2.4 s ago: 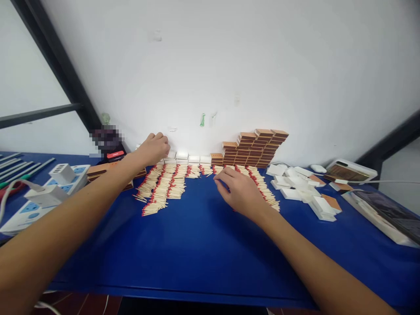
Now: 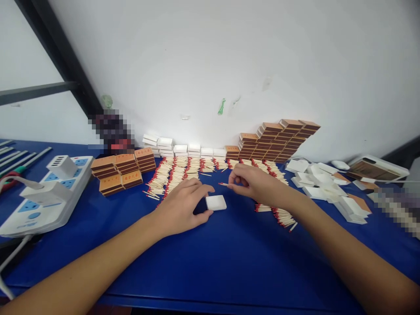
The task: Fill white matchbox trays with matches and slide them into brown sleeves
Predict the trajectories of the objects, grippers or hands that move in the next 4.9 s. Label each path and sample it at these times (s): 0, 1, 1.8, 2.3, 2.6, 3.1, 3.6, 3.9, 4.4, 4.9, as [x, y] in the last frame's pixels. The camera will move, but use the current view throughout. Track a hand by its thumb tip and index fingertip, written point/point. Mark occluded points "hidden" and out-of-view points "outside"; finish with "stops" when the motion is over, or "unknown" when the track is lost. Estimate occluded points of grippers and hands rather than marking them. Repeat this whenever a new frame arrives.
white matchbox tray: [216, 203] [219, 207] [217, 204] [216, 205] [215, 202] [211, 197] [211, 196] [209, 193] [210, 197] [212, 199]
pinch of red-tipped matches: hidden [210, 175] [210, 176] [209, 175] [208, 175] [211, 177] [214, 185] [215, 188] [213, 199] hidden
left hand: [210, 210]/[215, 195] [213, 214]/[218, 195] [211, 211]/[217, 190] [211, 210]/[217, 191] [210, 208]/[215, 188] [206, 203]/[212, 183] [206, 202]/[211, 182] [204, 199]/[208, 179] [205, 201]/[211, 182] [206, 204]/[211, 186]
right hand: [228, 185]/[231, 188] [215, 179]/[216, 181] [217, 179]/[218, 182] [209, 174]/[209, 176] [209, 174]/[208, 175] [216, 174]/[216, 178] [216, 183]/[219, 186] [220, 186]/[223, 189] [215, 190]/[215, 194] [210, 174]/[207, 174]

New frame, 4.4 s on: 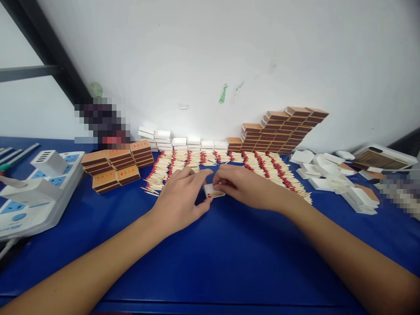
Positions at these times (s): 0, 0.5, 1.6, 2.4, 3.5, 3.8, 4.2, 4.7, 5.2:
white matchbox tray: [213, 191] [215, 193] [209, 183] [211, 190] [222, 202] [220, 198] [213, 185] [219, 198] [218, 196]
pinch of red-tipped matches: hidden hidden [213, 169] [213, 189] hidden hidden hidden hidden hidden
pinch of red-tipped matches: hidden hidden hidden hidden [205, 166] [208, 167] [217, 179] hidden hidden
left hand: [208, 196]/[213, 175] [209, 198]/[214, 179] [203, 190]/[206, 168] [207, 194]/[211, 173] [216, 206]/[221, 186] [214, 203]/[219, 183] [208, 191]/[209, 168] [213, 204]/[217, 184] [213, 203]/[217, 185]
right hand: [217, 183]/[218, 188] [212, 167]/[208, 167] [218, 167]/[219, 171] [216, 189]/[219, 188] [209, 165]/[209, 167] [209, 166]/[210, 168] [220, 176]/[220, 180] [216, 166]/[213, 166] [217, 167]/[218, 169]

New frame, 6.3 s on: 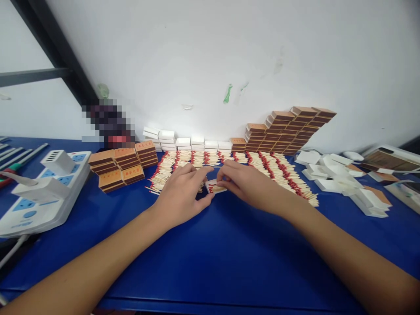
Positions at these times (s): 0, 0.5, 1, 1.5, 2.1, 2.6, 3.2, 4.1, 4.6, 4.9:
pinch of red-tipped matches: hidden hidden [215, 169] [218, 183] hidden hidden hidden hidden hidden hidden
pinch of red-tipped matches: hidden hidden hidden hidden hidden hidden hidden [213, 165] [215, 169] [216, 185]
left hand: [211, 192]/[212, 171] [211, 194]/[214, 174] [214, 198]/[216, 181] [211, 195]/[215, 175] [212, 197]/[216, 178] [214, 199]/[217, 177] [210, 194]/[213, 173] [210, 196]/[214, 172] [209, 194]/[214, 170] [209, 193]/[214, 168]
right hand: [222, 181]/[222, 185] [222, 186]/[224, 191] [218, 168]/[217, 170] [219, 181]/[224, 184] [214, 168]/[213, 167] [216, 169]/[212, 170] [220, 168]/[221, 171] [217, 166]/[213, 165] [220, 167]/[220, 169] [221, 182]/[223, 186]

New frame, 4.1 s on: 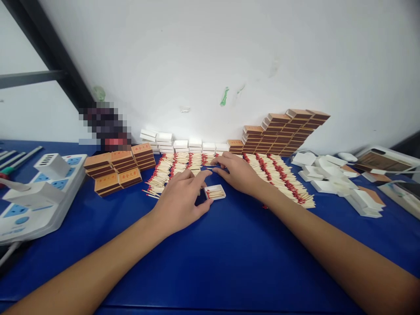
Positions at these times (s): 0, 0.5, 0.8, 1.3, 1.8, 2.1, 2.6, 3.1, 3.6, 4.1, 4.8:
pinch of red-tipped matches: [211, 167] [213, 171] [214, 188] hidden hidden hidden hidden hidden hidden hidden hidden
pinch of red-tipped matches: hidden hidden hidden [227, 165] [226, 164] [227, 165] [227, 169] [212, 188] hidden hidden hidden
pinch of red-tipped matches: hidden hidden hidden hidden hidden hidden hidden hidden hidden [210, 168] [213, 190]
right hand: [215, 168]/[211, 167] [218, 170]/[218, 172] [219, 185]/[221, 189] [231, 167]/[227, 166] [229, 164]/[227, 166] [230, 164]/[229, 168] [229, 167]/[230, 170] [219, 185]/[220, 189] [217, 168]/[210, 167] [214, 168]/[213, 170] [219, 187]/[220, 192]

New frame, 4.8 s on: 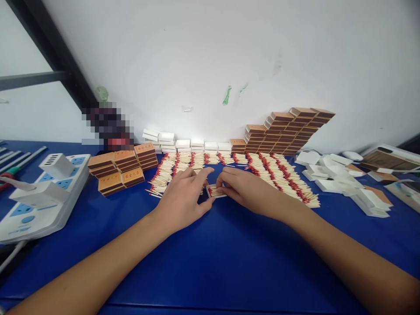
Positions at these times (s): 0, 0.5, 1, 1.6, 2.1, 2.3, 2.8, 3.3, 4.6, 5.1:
right hand: [222, 187]/[223, 191] [234, 165]/[233, 169] [233, 164]/[232, 167] [231, 164]/[229, 165] [231, 164]/[230, 167] [231, 165]/[231, 168] [230, 165]/[230, 168] [228, 166]/[228, 169] [230, 164]/[229, 166] [230, 163]/[228, 165]

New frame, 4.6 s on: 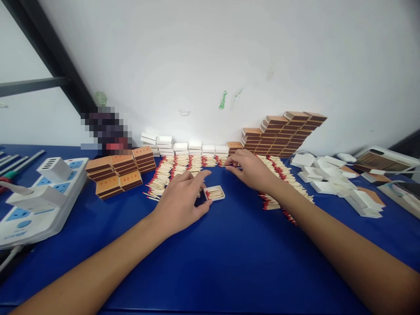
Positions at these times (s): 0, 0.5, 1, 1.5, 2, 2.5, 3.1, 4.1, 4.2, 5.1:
pinch of red-tipped matches: hidden [225, 165] [224, 166] [214, 190] hidden hidden hidden hidden hidden hidden
pinch of red-tipped matches: hidden hidden hidden hidden hidden hidden [224, 165] [218, 190] [217, 192] hidden
right hand: [227, 167]/[226, 168] [227, 165]/[225, 167] [226, 166]/[228, 169] [219, 188]/[222, 192] [220, 184]/[222, 188] [229, 165]/[226, 167] [227, 165]/[228, 169] [222, 189]/[222, 193] [222, 190]/[223, 194] [229, 165]/[229, 168]

